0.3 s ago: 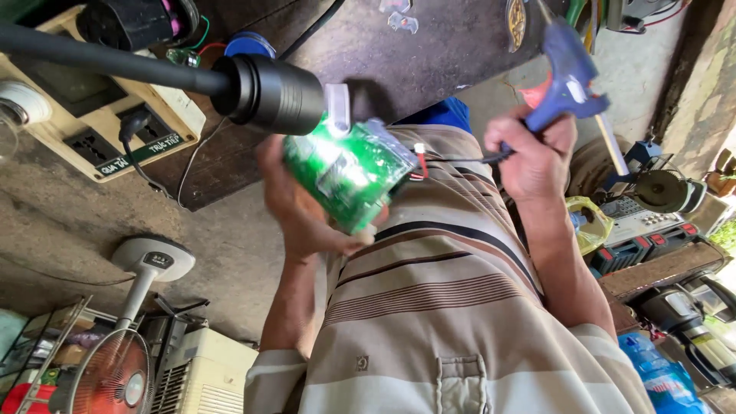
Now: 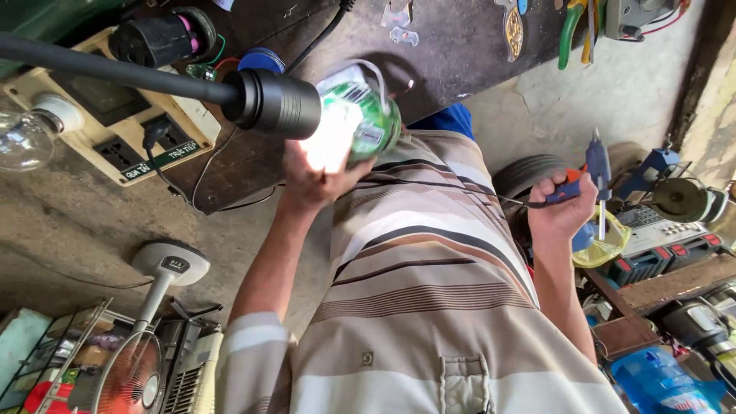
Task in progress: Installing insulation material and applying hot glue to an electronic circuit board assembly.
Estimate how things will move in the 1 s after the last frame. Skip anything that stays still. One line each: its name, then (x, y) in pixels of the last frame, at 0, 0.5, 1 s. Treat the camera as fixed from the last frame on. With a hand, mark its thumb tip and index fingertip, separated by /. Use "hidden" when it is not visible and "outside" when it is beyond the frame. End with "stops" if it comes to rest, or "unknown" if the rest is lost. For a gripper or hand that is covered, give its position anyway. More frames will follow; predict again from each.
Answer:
green plastic lamp housing: (357, 115) (389, 99) (393, 110)
blue hot glue gun: (593, 173) (573, 146) (400, 234)
left hand: (373, 159)/(330, 131) (384, 138)/(406, 141) (426, 250)/(406, 220)
right hand: (582, 174)/(567, 181) (539, 186)/(545, 170) (435, 248)/(399, 228)

